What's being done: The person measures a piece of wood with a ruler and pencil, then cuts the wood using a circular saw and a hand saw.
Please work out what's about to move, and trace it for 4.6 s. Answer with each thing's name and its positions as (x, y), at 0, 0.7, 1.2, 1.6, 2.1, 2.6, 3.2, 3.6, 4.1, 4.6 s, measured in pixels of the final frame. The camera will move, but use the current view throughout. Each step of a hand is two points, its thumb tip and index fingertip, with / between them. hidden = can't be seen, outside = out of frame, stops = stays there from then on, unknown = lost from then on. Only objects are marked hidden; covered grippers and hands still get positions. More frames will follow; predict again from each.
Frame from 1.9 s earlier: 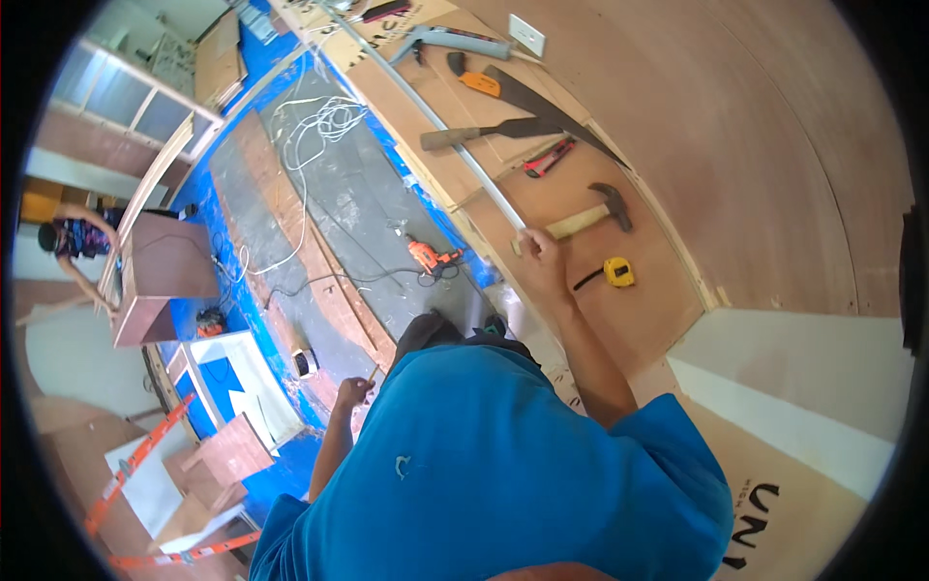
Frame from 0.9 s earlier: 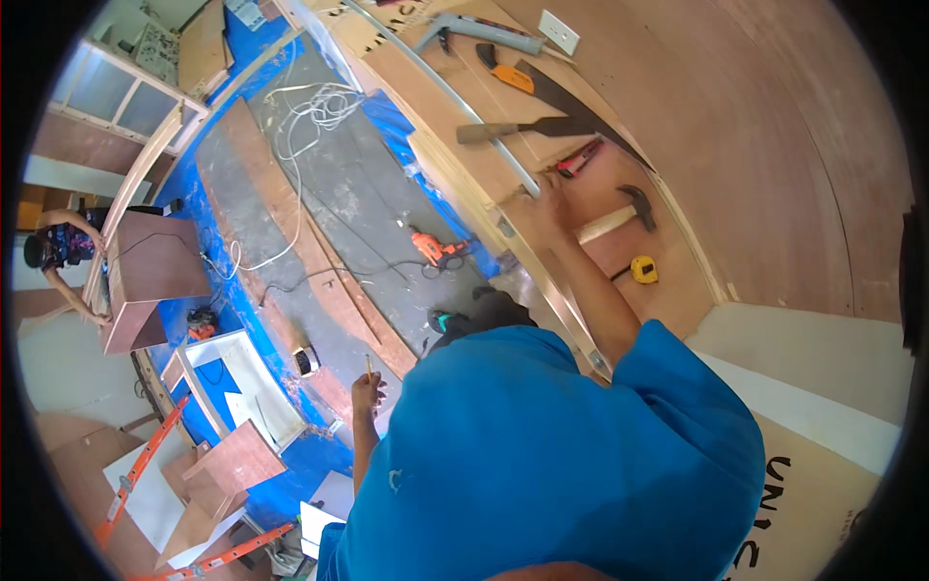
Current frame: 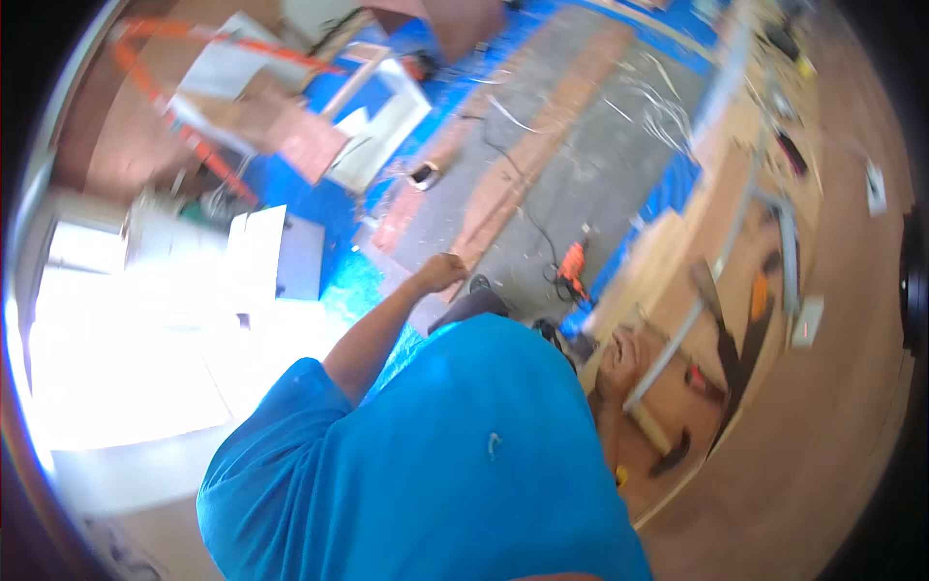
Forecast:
yellow pencil: hidden hidden (367, 308) (360, 306) (352, 303) (350, 295) (343, 266) (339, 255) (372, 225) (339, 226)
metal try square: hidden (362, 227) (362, 227) (362, 227) (362, 227) (362, 227) (362, 227) (362, 227) (375, 212) (339, 220)
left hand: (466, 275)/(456, 277) (424, 360)/(419, 370) (373, 315)/(374, 326) (373, 342)/(372, 343) (358, 308)/(360, 315) (355, 300)/(353, 310) (322, 326)/(322, 328) (344, 256)/(345, 264) (375, 224)/(372, 234) (339, 229)/(329, 234)
right hand: (611, 344)/(614, 334) (546, 281)/(547, 280) (543, 325)/(555, 330) (515, 314)/(522, 318) (499, 313)/(504, 317) (521, 278)/(523, 283) (420, 222)/(425, 222) (347, 224)/(347, 219) (360, 199)/(359, 199) (363, 209)/(363, 207)

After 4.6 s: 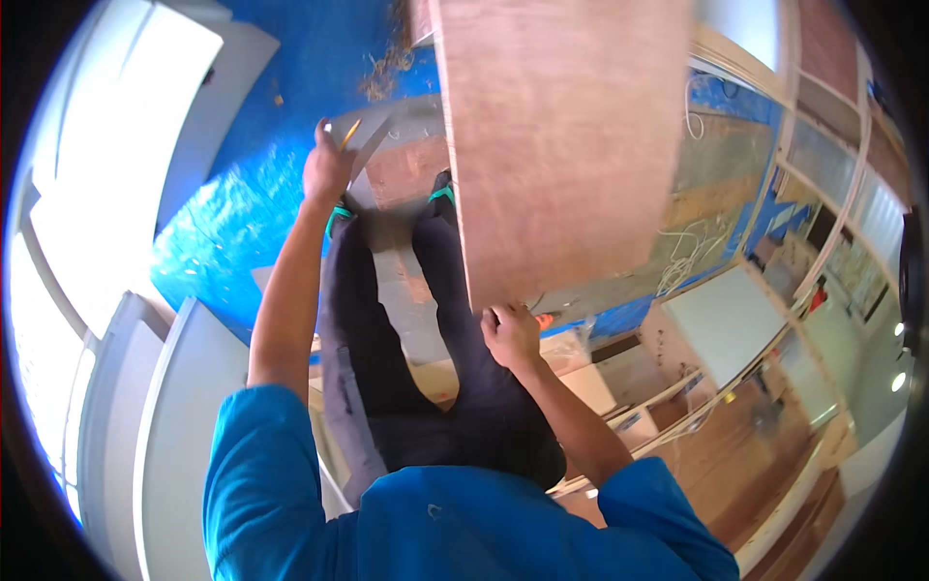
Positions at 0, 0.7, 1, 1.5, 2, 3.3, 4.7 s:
yellow pencil: (350, 134) (360, 284) (381, 398) (354, 239) (411, 209) (411, 215) (239, 253)
metal try square: (369, 145) (353, 427) (460, 415) (470, 203) (527, 205) (518, 201) (518, 189)
left hand: (348, 150)/(311, 124) (262, 457)/(264, 475) (400, 393)/(421, 414) (396, 248)/(394, 234) (461, 228)/(446, 225) (463, 234)/(447, 228) (227, 215)/(264, 243)
right hand: (491, 317)/(491, 307) (418, 462)/(451, 410) (507, 409)/(506, 392) (485, 212)/(482, 218) (587, 210)/(569, 203) (548, 181)/(595, 263) (531, 178)/(586, 255)

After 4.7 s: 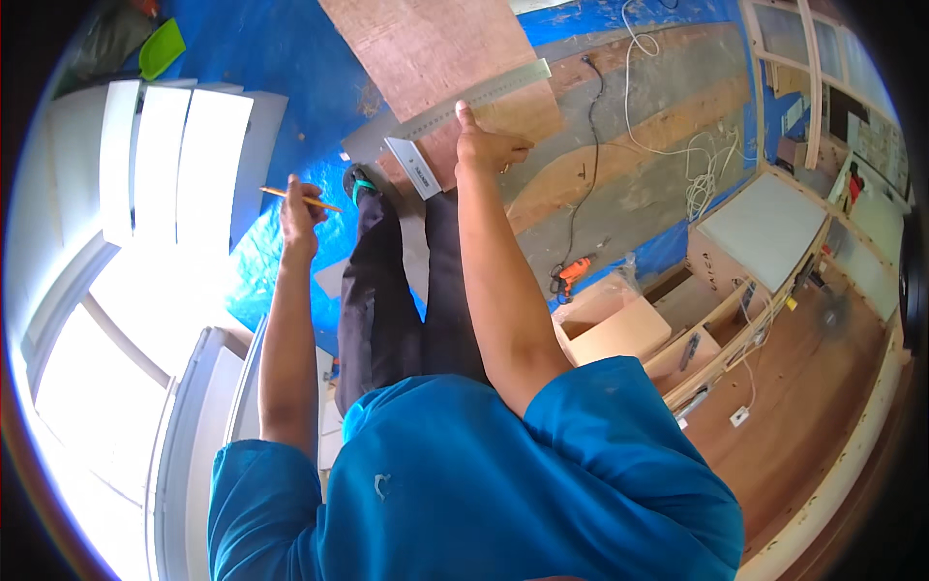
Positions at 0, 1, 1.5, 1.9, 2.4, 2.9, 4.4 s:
yellow pencil: (300, 199) (322, 159) (331, 94) (395, 173) stops
left hand: (291, 176)/(316, 192) (338, 143)/(353, 155) (363, 97)/(367, 101) (426, 177)/(423, 178) stops
right hand: (460, 107)/(532, 150) (461, 109)/(535, 151) (466, 111)/(539, 152) (462, 107)/(538, 152) (462, 107)/(536, 150) (482, 119)/(546, 147) (527, 72)/(545, 71)

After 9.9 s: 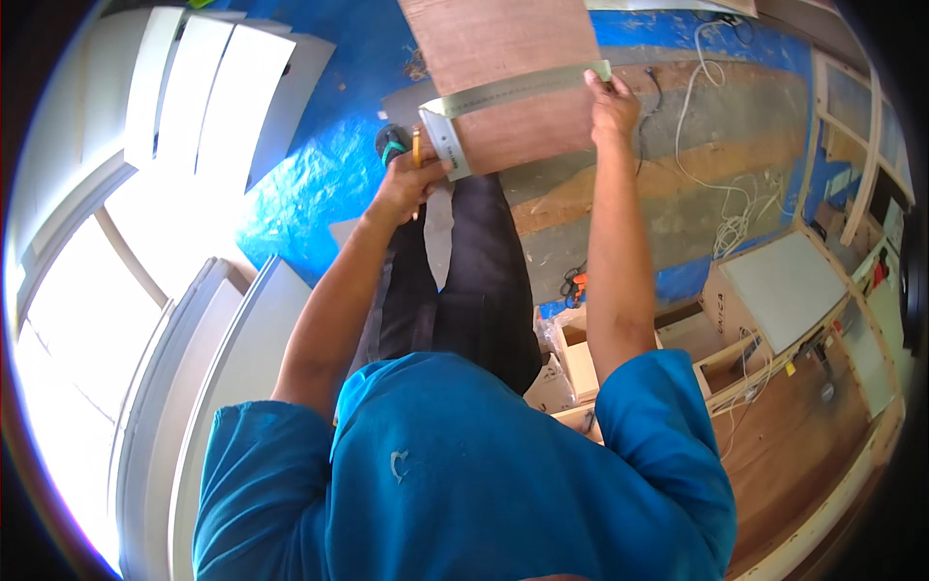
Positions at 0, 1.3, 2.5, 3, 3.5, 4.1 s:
yellow pencil: (417, 151) (561, 45) (428, 180) (335, 270) (256, 265) (223, 229)
metal try square: (493, 94) (508, 87) (502, 109) (431, 210) (359, 200) (227, 189)
left hand: (444, 164)/(446, 166) (563, 58)/(578, 56) (441, 143)/(442, 157) (366, 221)/(358, 239) (278, 215)/(278, 230) (216, 216)/(216, 211)
right hand: (580, 72)/(600, 75) (575, 68)/(584, 69) (597, 88)/(621, 91) (538, 223)/(540, 219) (506, 241)/(501, 239) (504, 305)/(500, 294)

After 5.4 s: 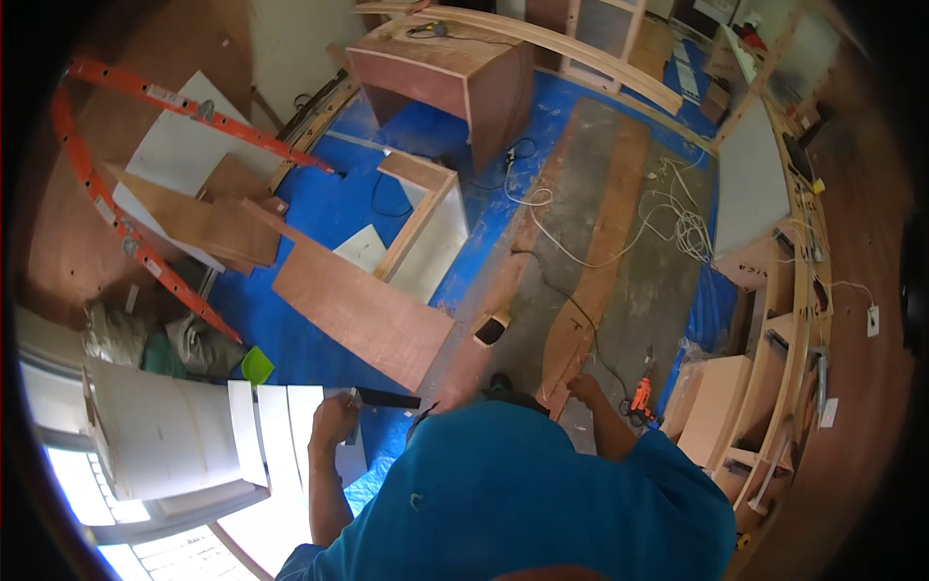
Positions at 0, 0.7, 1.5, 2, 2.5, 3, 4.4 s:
yellow pencil: hidden hidden hidden (408, 372) (387, 373) (419, 355) hidden
metal try square: (380, 398) (515, 350) (585, 386) (588, 419) (574, 432) (607, 387) (605, 309)
left hand: (355, 404)/(349, 404) (487, 353)/(482, 347) (473, 339)/(469, 336) (412, 376)/(410, 381) (392, 378)/(390, 381) (421, 359)/(420, 366) (428, 418)/(427, 419)
right hand: (570, 390)/(568, 385) (541, 360)/(540, 339) (591, 396)/(587, 405) (587, 427)/(585, 438) (571, 439)/(570, 445) (606, 391)/(605, 396) (608, 314)/(613, 319)

